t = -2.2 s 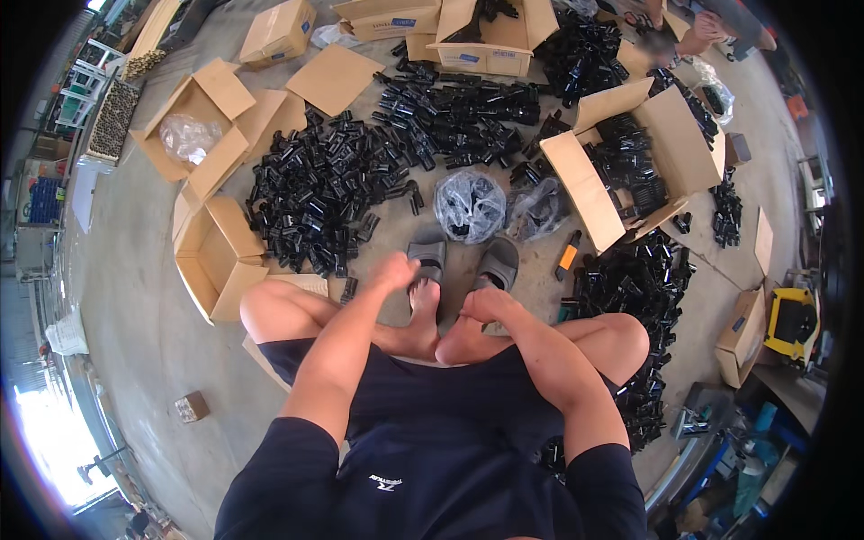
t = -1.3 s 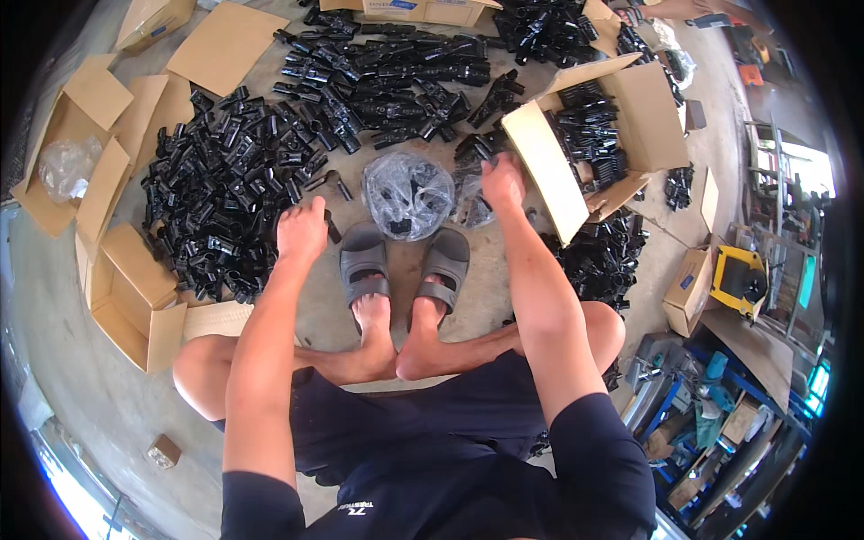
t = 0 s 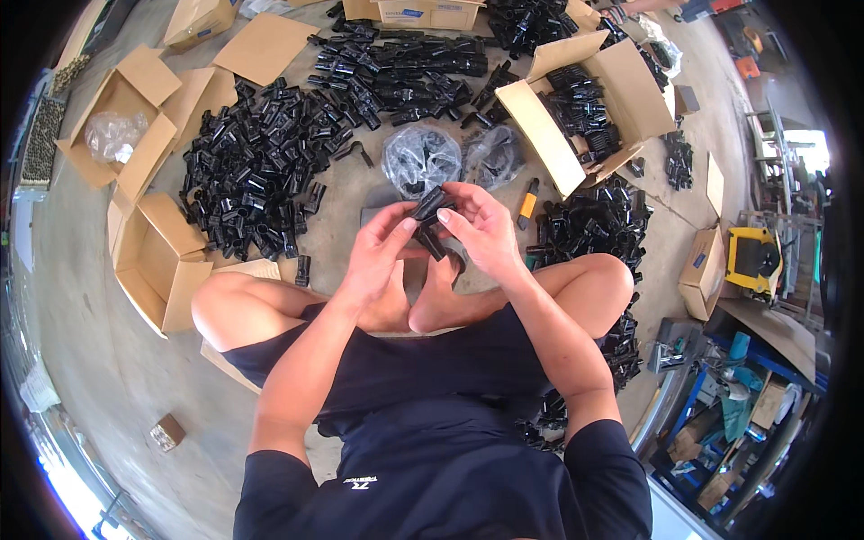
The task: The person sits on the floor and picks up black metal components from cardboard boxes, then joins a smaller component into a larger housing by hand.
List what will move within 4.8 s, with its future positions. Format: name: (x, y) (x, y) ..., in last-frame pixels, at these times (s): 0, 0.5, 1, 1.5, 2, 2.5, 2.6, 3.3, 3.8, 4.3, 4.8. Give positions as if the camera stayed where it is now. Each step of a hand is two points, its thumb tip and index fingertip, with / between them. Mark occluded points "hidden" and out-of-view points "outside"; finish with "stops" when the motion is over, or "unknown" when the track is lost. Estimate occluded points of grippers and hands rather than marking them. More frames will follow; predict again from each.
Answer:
black metal joint housing half: (424, 223) (430, 231) (409, 202) (362, 187) (363, 185) (364, 180) (367, 180) (385, 184) (396, 188) stops
black metal joint mating half: (432, 213) (436, 223) (409, 196) (358, 180) (359, 177) (361, 175) (365, 175) (382, 180) (392, 184) stops
small metal nut: hidden hidden hidden hidden hidden (426, 198) (419, 226) (417, 228) (404, 192) hidden hidden
left hand: (411, 220)/(421, 205) (419, 224)/(430, 213) (398, 203)/(404, 197) (359, 187)/(359, 187) (367, 187)/(359, 182) (368, 188)/(356, 181) (373, 187)/(361, 180) (389, 194)/(372, 176) (399, 202)/(384, 183) stops
right hand: (442, 214)/(444, 187) (446, 215)/(443, 193) (449, 171)/(447, 169) (418, 190)/(426, 189) (420, 192)/(428, 189) (429, 191)/(427, 192) (421, 219)/(423, 218) (426, 228)/(421, 221) (416, 194)/(408, 184) (405, 194)/(395, 182) (412, 186)/(404, 166)

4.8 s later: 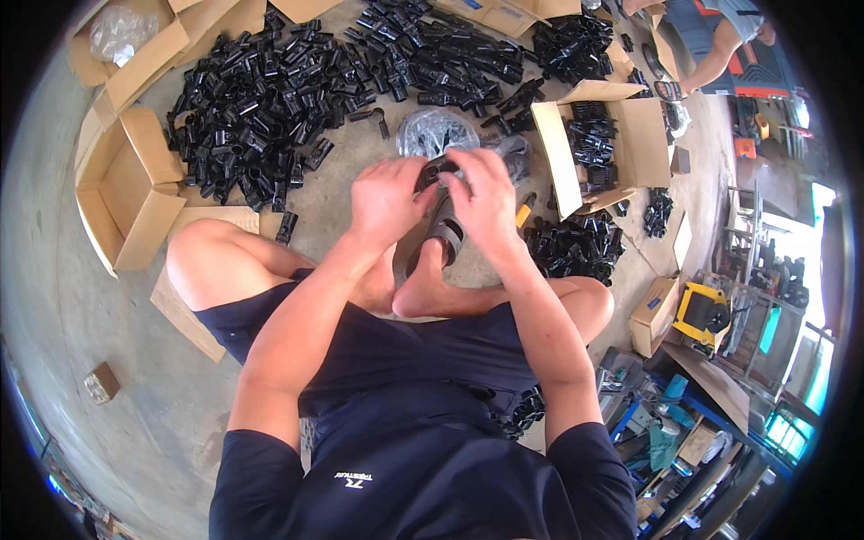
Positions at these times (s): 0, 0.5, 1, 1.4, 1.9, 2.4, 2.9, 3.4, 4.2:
black metal joint housing half: (433, 171) (437, 190) (420, 187) (418, 186) (421, 176) (414, 171) (422, 171) (424, 175) (427, 179)
black metal joint mating half: (436, 169) (444, 185) (422, 185) (420, 184) (423, 174) (417, 167) (425, 168) (427, 171) (430, 176)
small black bolt: hidden hidden hidden hidden (449, 168) (426, 166) (433, 172) hidden hidden
left hand: (429, 185)/(422, 160) (435, 193)/(436, 177) (410, 177)/(408, 173) (405, 175)/(407, 172) (408, 168)/(406, 165) (404, 166)/(401, 160) (413, 167)/(409, 162) (416, 171)/(411, 168) (419, 174)/(415, 167)
right hand: (453, 172)/(456, 150) (452, 186)/(450, 171) (486, 180)/(485, 183) (476, 187)/(477, 187) (455, 175)/(452, 169) (426, 176)/(430, 166) (431, 177)/(439, 163) (431, 178)/(429, 181) (433, 181)/(428, 185)

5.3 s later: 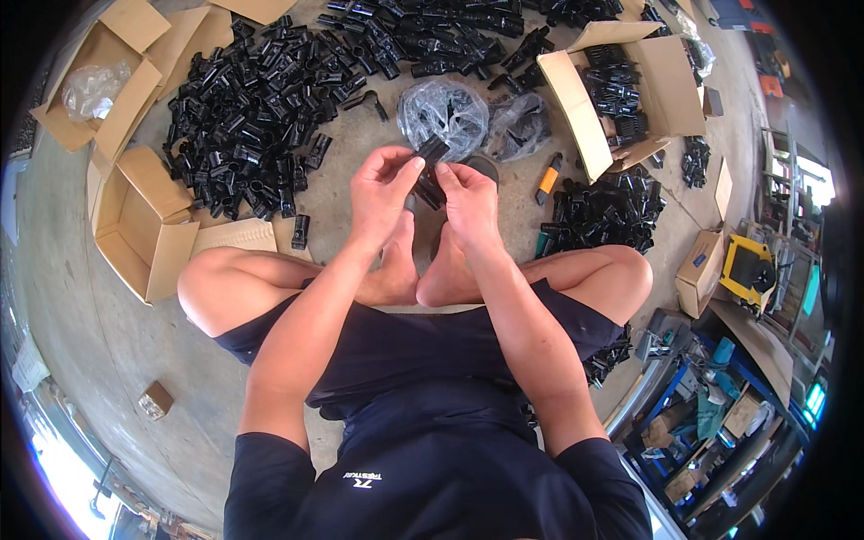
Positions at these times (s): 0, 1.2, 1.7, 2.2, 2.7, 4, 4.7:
black metal joint housing half: (429, 166) (419, 181) (414, 152) (487, 136) (518, 128) (544, 167) (523, 174)
black metal joint mating half: (432, 162) (422, 177) (419, 148) (492, 139) (527, 135) (552, 164) (531, 170)
left hand: (418, 161)/(413, 153) (408, 178)/(404, 172) (402, 156)/(393, 150) (484, 149)/(471, 139) (517, 144)/(498, 128) (530, 193)/(524, 170) (501, 194)/(493, 166)
right hand: (436, 170)/(433, 168) (429, 184)/(428, 184) (436, 162)/(432, 157) (523, 121)/(514, 118) (549, 127)/(541, 118) (572, 164)/(569, 149) (542, 189)/(523, 160)

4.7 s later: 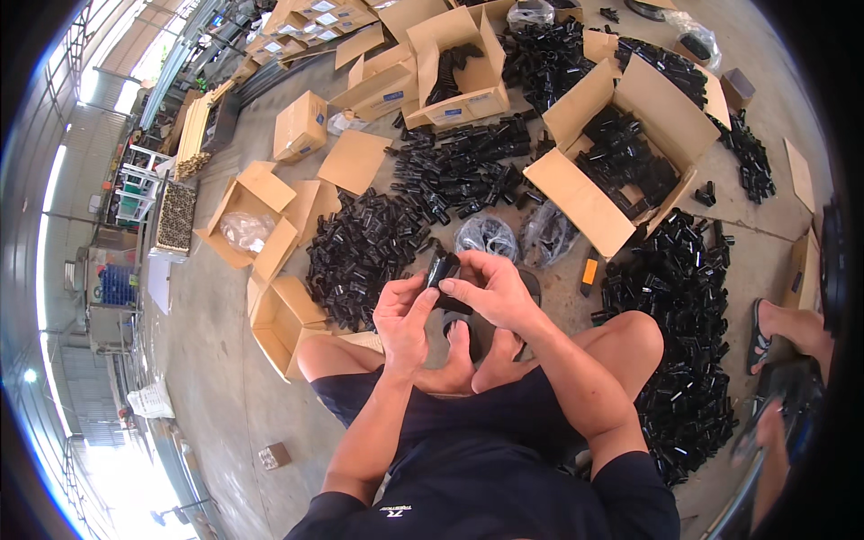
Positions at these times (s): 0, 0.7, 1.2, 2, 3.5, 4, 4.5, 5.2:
black metal joint mating half: (448, 274) (452, 278) (448, 286) (429, 279) (446, 274) stops
small black bolt: hidden hidden (452, 265) (465, 243) hidden hidden hidden hidden
left hand: (431, 293)/(422, 279) (437, 294)/(429, 276) (433, 289)/(429, 273) (409, 281)/(406, 270) (435, 287)/(429, 276) stops
right hand: (446, 284)/(444, 270) (446, 283)/(445, 277) (458, 267)/(453, 264) (473, 251)/(464, 244) (454, 280)/(452, 281) stops

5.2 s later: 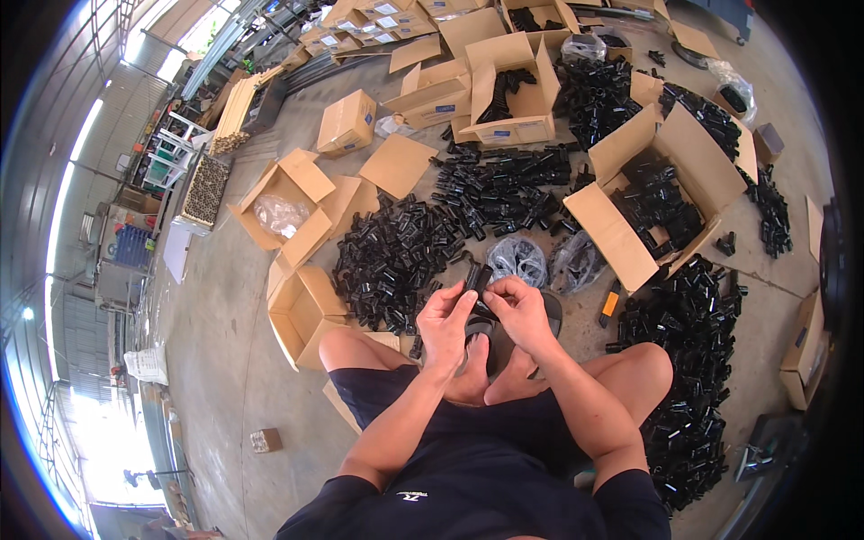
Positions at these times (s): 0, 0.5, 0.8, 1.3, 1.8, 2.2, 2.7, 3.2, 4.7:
black metal joint housing half: (477, 285) (483, 283) (478, 281) (456, 294) (461, 293) (465, 295) (462, 328) (462, 321) (458, 331)
black metal joint mating half: (482, 282) (488, 281) (480, 279) (459, 291) (464, 290) (468, 292) (464, 327) (465, 317) (461, 329)
left hand: (471, 296)/(465, 285) (476, 292)/(470, 280) (472, 294)/(469, 283) (449, 309)/(443, 299) (450, 314)/(445, 305) (453, 315)/(447, 307) (446, 308)/(448, 310) (461, 343)/(452, 319) (455, 349)/(454, 326)
right hand: (489, 292)/(489, 294) (494, 290)/(495, 292) (493, 290)/(491, 292) (477, 289)/(476, 292) (481, 294)/(479, 294) (488, 288)/(483, 288) (462, 339)/(446, 318) (466, 320)/(463, 305) (461, 342)/(458, 323)

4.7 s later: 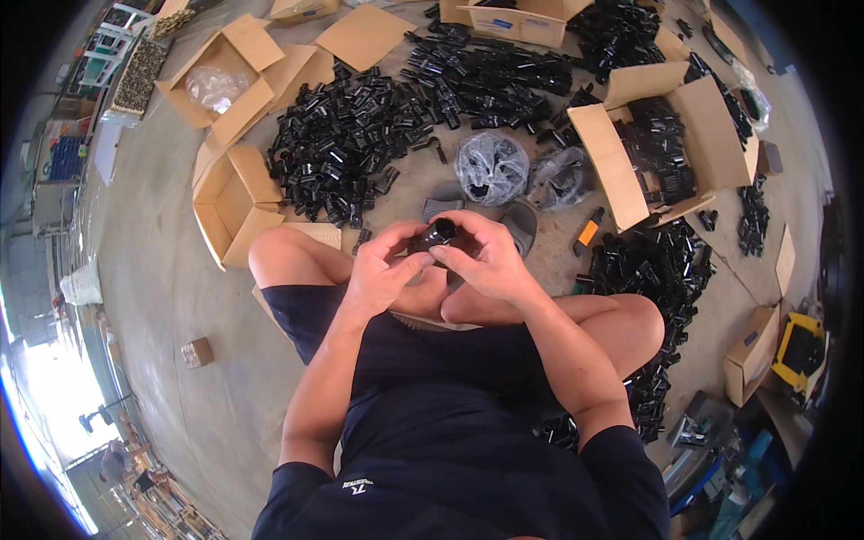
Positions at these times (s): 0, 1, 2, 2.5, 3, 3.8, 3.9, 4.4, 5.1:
black metal joint housing half: (435, 235) (438, 230) (436, 227) (415, 198) (417, 184) (405, 195) (410, 206) (426, 233) (427, 239)
black metal joint mating half: (440, 234) (442, 226) (439, 223) (418, 196) (419, 182) (408, 193) (413, 203) (428, 230) (429, 237)
small metal nut: hidden hidden hidden hidden (494, 188) (411, 263) (420, 260) (437, 239) hidden
left hand: (429, 258)/(429, 228) (436, 250)/(432, 217) (433, 237)/(431, 217) (419, 207)/(414, 199) (420, 192)/(412, 183) (412, 208)/(404, 196) (416, 216)/(403, 198) (428, 248)/(416, 225) (429, 253)/(417, 230)
right hand: (440, 251)/(436, 225) (453, 241)/(445, 206) (463, 219)/(454, 202) (504, 188)/(506, 189) (496, 190)/(499, 187) (411, 269)/(407, 258) (424, 265)/(421, 256) (449, 243)/(441, 231) (446, 243)/(438, 217)

